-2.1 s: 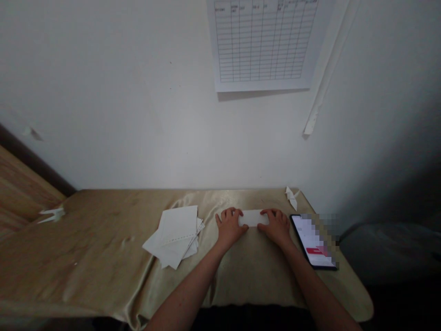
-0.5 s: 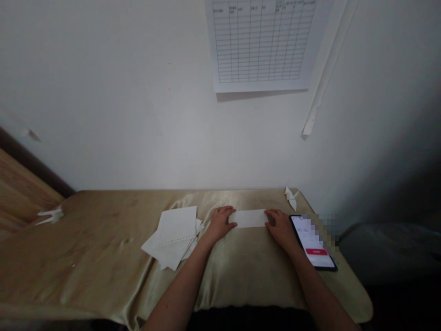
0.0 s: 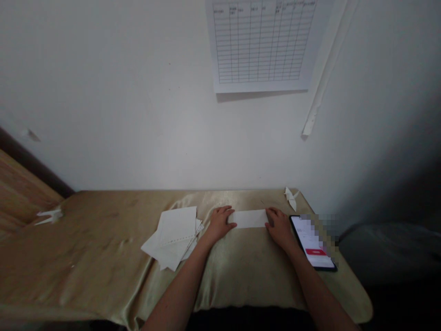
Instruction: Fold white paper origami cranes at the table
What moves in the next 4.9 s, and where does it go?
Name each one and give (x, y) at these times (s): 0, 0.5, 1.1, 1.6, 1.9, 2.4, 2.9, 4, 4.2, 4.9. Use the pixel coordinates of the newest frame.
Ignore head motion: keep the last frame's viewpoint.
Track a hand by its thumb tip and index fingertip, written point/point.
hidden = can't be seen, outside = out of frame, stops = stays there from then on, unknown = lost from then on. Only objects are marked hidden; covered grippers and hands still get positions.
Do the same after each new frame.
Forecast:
white paper sheet: (248, 219) (249, 219) (248, 219) (249, 220) (250, 221) (249, 231) (246, 228) (245, 237) (246, 237) (248, 229)
left hand: (234, 226)/(234, 211) (235, 224)/(237, 214) (235, 223)/(235, 211) (235, 224)/(236, 211) (236, 216)/(237, 209) (237, 220)/(236, 217) (233, 229)/(235, 213) (238, 227)/(242, 222) (240, 241)/(243, 228) (243, 241)/(246, 222)
right hand: (268, 223)/(266, 210) (269, 225)/(263, 212) (268, 221)/(266, 211) (265, 217)/(265, 216) (269, 211)/(262, 220) (260, 238)/(256, 227) (259, 232)/(255, 227) (260, 236)/(251, 229) (258, 235)/(251, 224) (255, 236)/(251, 219)

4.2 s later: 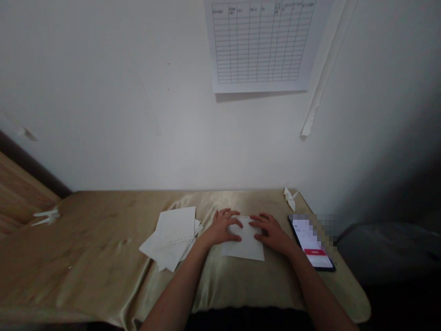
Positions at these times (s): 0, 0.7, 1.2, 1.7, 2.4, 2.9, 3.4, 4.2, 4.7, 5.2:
white paper sheet: (245, 237) (247, 229) (247, 227) (249, 221) stops
left hand: (239, 242)/(242, 228) (242, 242)/(245, 222) (243, 255)/(246, 223) (243, 232)/(243, 225) (240, 225)/(237, 207) (240, 225)/(242, 222) (240, 225)/(243, 219) stops
right hand: (257, 236)/(250, 225) (254, 236)/(250, 220) (258, 229)/(253, 224) (275, 230)/(261, 221) (262, 220)/(264, 220) (259, 221)/(261, 219) stops

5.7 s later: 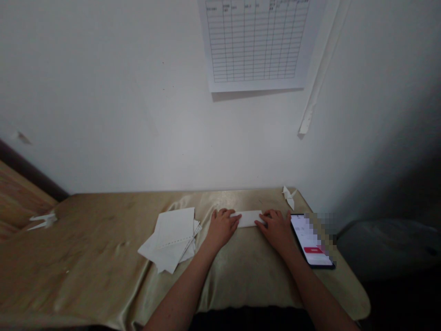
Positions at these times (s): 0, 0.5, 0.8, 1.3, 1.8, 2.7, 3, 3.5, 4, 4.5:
left hand: (238, 222)/(242, 217) (243, 222)/(242, 217) (245, 223)/(246, 214) (247, 224)/(246, 214) (249, 225)/(245, 214) (237, 228)/(239, 216) (232, 228)/(236, 217) (232, 229)/(233, 217) (244, 228)/(233, 214) (238, 228)/(231, 216)

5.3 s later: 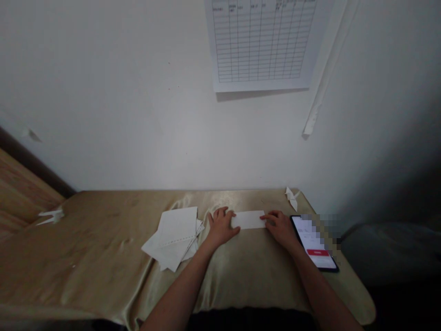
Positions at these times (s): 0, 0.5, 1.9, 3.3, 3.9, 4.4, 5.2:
left hand: (238, 229)/(234, 217) (249, 228)/(235, 213) (233, 230)/(235, 217) (248, 228)/(235, 212) (237, 229)/(234, 216) (232, 231)/(234, 216) (240, 231)/(240, 217)
right hand: (267, 223)/(262, 218) (253, 227)/(262, 218) (271, 227)/(263, 217) (257, 227)/(262, 217) (268, 226)/(267, 213) (272, 225)/(265, 214) (265, 229)/(261, 216)

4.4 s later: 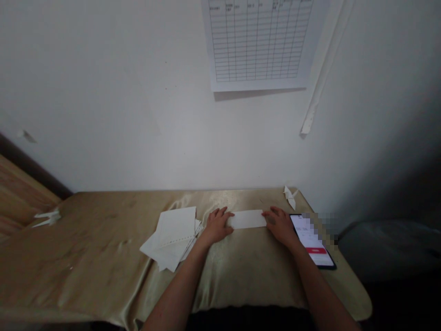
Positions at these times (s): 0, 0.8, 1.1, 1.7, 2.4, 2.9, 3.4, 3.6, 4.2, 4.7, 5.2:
left hand: (231, 231)/(233, 216) (239, 230)/(239, 216) (239, 229)/(240, 217) (241, 231)/(241, 220) (244, 234)/(244, 223) stops
right hand: (270, 224)/(264, 213) (263, 229)/(259, 215) (263, 227)/(260, 214) (258, 224)/(256, 224) (258, 222)/(256, 220) (255, 217)/(255, 218) stops

